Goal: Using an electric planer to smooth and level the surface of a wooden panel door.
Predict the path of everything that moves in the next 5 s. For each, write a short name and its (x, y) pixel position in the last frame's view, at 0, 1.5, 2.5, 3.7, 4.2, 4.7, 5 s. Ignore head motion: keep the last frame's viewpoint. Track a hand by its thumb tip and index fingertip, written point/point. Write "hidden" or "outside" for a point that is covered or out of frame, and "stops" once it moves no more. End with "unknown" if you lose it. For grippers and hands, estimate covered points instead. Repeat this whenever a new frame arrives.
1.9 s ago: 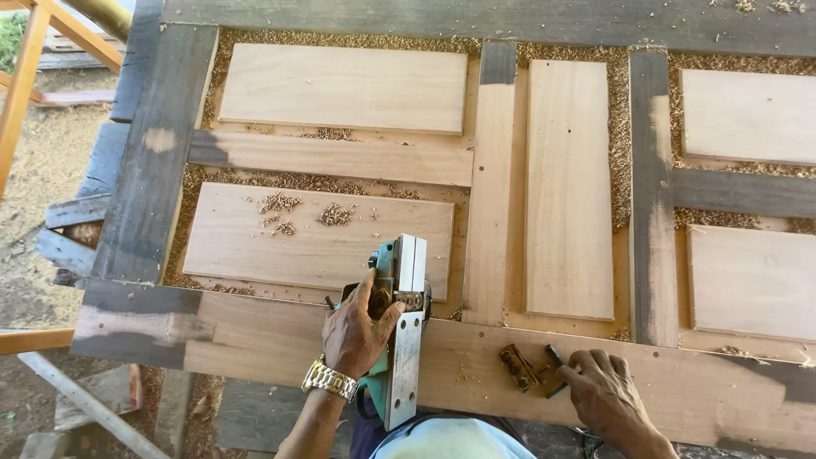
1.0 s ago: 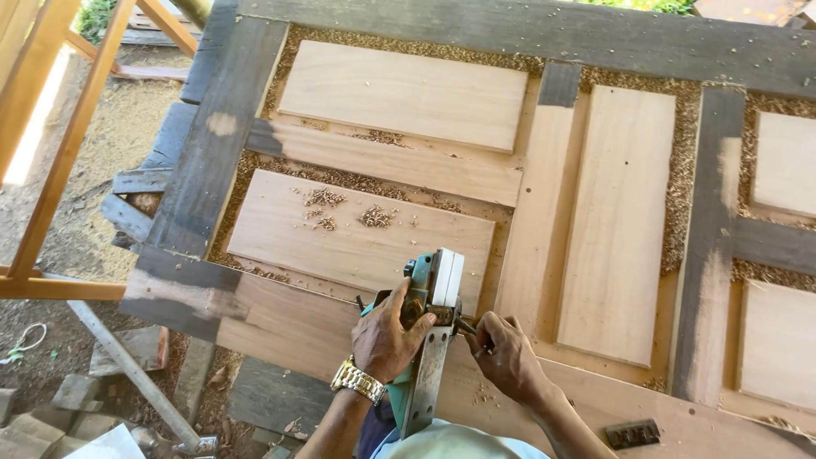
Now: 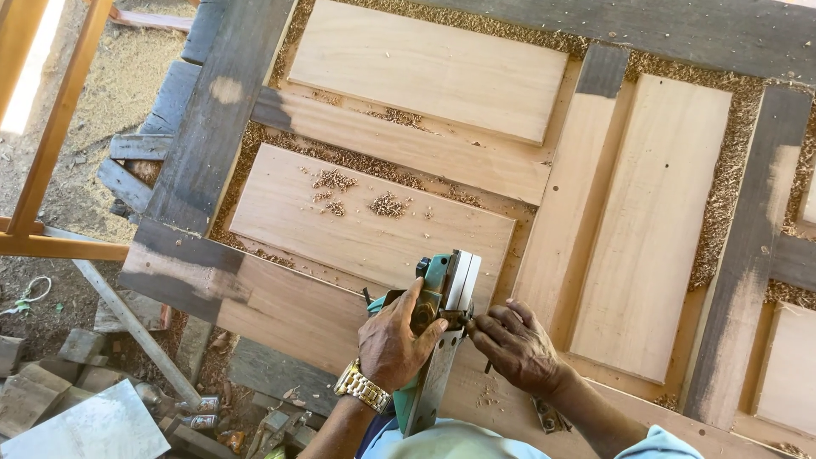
T-handle socket wrench: (485, 339) (477, 334) (465, 345) (457, 343) (463, 348) (466, 337) (468, 332)
right hand: (482, 344)/(470, 329) (466, 331)/(473, 330) (462, 342)/(451, 332) (453, 339)/(462, 336) (458, 340)/(454, 326) (456, 335)/(463, 329) (456, 333)/(465, 329)

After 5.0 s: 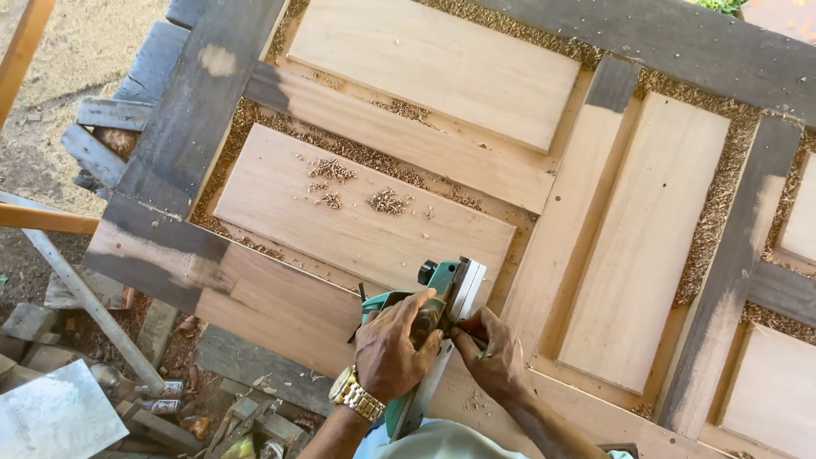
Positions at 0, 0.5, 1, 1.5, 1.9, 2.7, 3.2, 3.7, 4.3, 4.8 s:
teal electric planer: (431, 337) (448, 343) (439, 354) (431, 382) (421, 385) (422, 385) (426, 385) (428, 396) (421, 406) (408, 410)
T-handle socket wrench: (474, 334) (541, 347) (618, 369) (626, 382) stops
flat planer blade assembly: (618, 450) (618, 450) (618, 450) (618, 450) (618, 450) (618, 450) outside outside (431, 398) (418, 395)
left hand: (439, 336)/(428, 289) (462, 339)/(428, 273) (454, 343)/(422, 288) (407, 356)/(404, 308) (388, 368)/(401, 305) (401, 350)/(416, 315) (406, 350)/(415, 314) (413, 360)/(419, 316) (397, 403)/(388, 354) (392, 410)/(377, 384)
right hand: (455, 331)/(463, 328) (524, 330)/(529, 322) (604, 380)/(627, 360) (486, 375)/(489, 332) (475, 358)/(482, 339) outside outside outside (463, 431)/(461, 432) (442, 421)/(452, 422)

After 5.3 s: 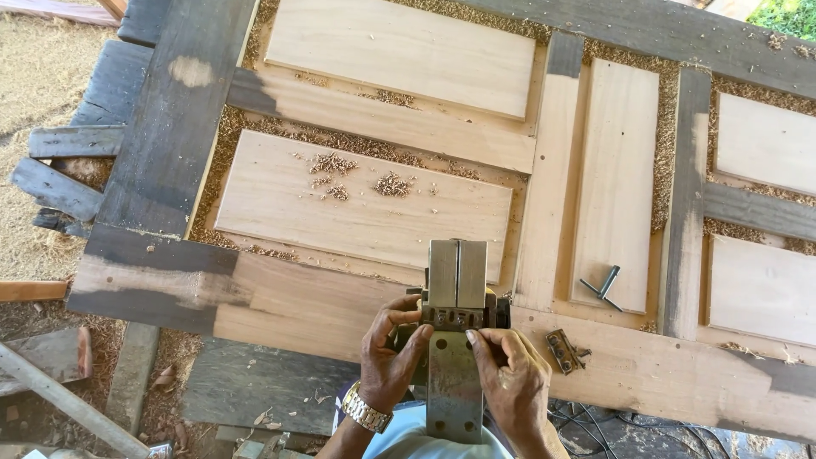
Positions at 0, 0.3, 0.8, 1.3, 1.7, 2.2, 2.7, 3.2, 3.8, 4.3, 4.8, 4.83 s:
flat planer blade assembly: (455, 319) (466, 320) (494, 318) (490, 310) (482, 313) (478, 315) (478, 314) (480, 312) (488, 309) (495, 306) (498, 302) (500, 302)
left hand: (429, 328)/(422, 318) (442, 331)/(431, 320) (443, 325)/(439, 319) (431, 337)/(435, 324) (427, 339)/(436, 324) (424, 337)/(433, 325) (426, 339)/(433, 326) (427, 337)/(434, 324) (428, 335)/(435, 323) (425, 336)/(432, 322) (424, 332)/(417, 298) (424, 333)/(417, 298)
right hand: (476, 341)/(481, 339) (493, 338)/(496, 337) (501, 340)/(504, 332) (490, 345)/(492, 330) (484, 350)/(493, 330) (486, 348)/(493, 333) (492, 346)/(494, 332) (492, 346)/(494, 330) (491, 342)/(492, 330) (493, 344)/(494, 329) (571, 374)/(582, 366) (570, 375)/(583, 366)

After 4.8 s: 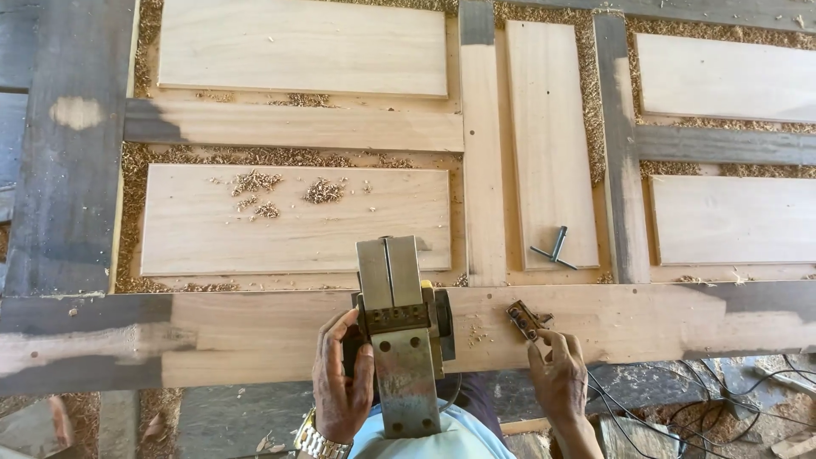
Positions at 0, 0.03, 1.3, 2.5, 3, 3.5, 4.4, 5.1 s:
rusty three-hole blade clamp plate: (524, 320) (525, 320) (407, 335) (394, 321) (406, 320) (399, 322) stops
small dark bolt: hidden hidden (510, 293) (503, 275) (510, 269) (420, 317) stops
left hand: (364, 345)/(351, 311) (365, 345)/(351, 311) (385, 354)/(355, 307) (365, 336)/(363, 331) (381, 322)/(354, 295) (381, 323)/(358, 292) stops
right hand: (532, 344)/(542, 334) (532, 345)/(543, 333) (457, 338)/(460, 312) (508, 284)/(511, 280) (511, 272)/(513, 270) (424, 327)/(423, 313) (433, 322)/(426, 306) (423, 324)/(424, 304)

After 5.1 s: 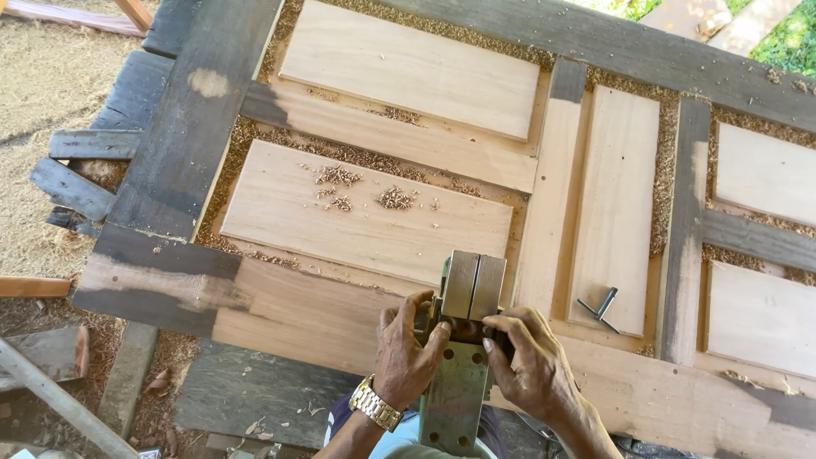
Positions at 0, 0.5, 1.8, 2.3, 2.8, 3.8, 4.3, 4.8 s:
left hand: (444, 328)/(428, 293) (442, 325)/(428, 289) (445, 321)/(425, 277) (447, 320)/(427, 277) stops

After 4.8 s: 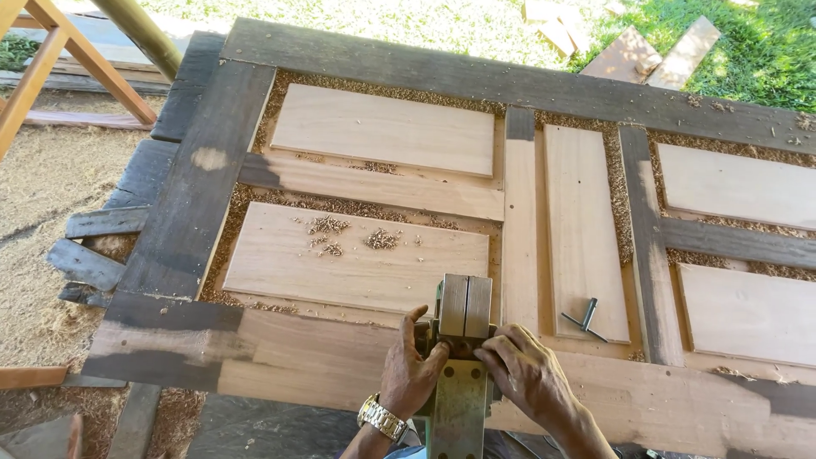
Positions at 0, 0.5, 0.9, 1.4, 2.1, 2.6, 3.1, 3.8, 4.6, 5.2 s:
rusty three-hole blade clamp plate: (462, 348) (461, 346) (463, 346) (462, 345) (461, 344) (464, 345) (466, 341) (464, 343) (451, 340) (444, 341)
small dark bolt: (574, 397) (574, 397) (574, 397) (574, 397) (574, 397) (574, 397) (575, 389) (471, 344) (441, 339) (438, 342)
right hand: (484, 357)/(485, 347) (483, 360)/(482, 350) (484, 357)/(482, 346) (485, 355)/(484, 345) (481, 351)/(483, 344) (492, 353)/(494, 343) (579, 389)/(583, 395) (481, 352)/(482, 344) (442, 350)/(452, 342) (444, 348)/(448, 339)

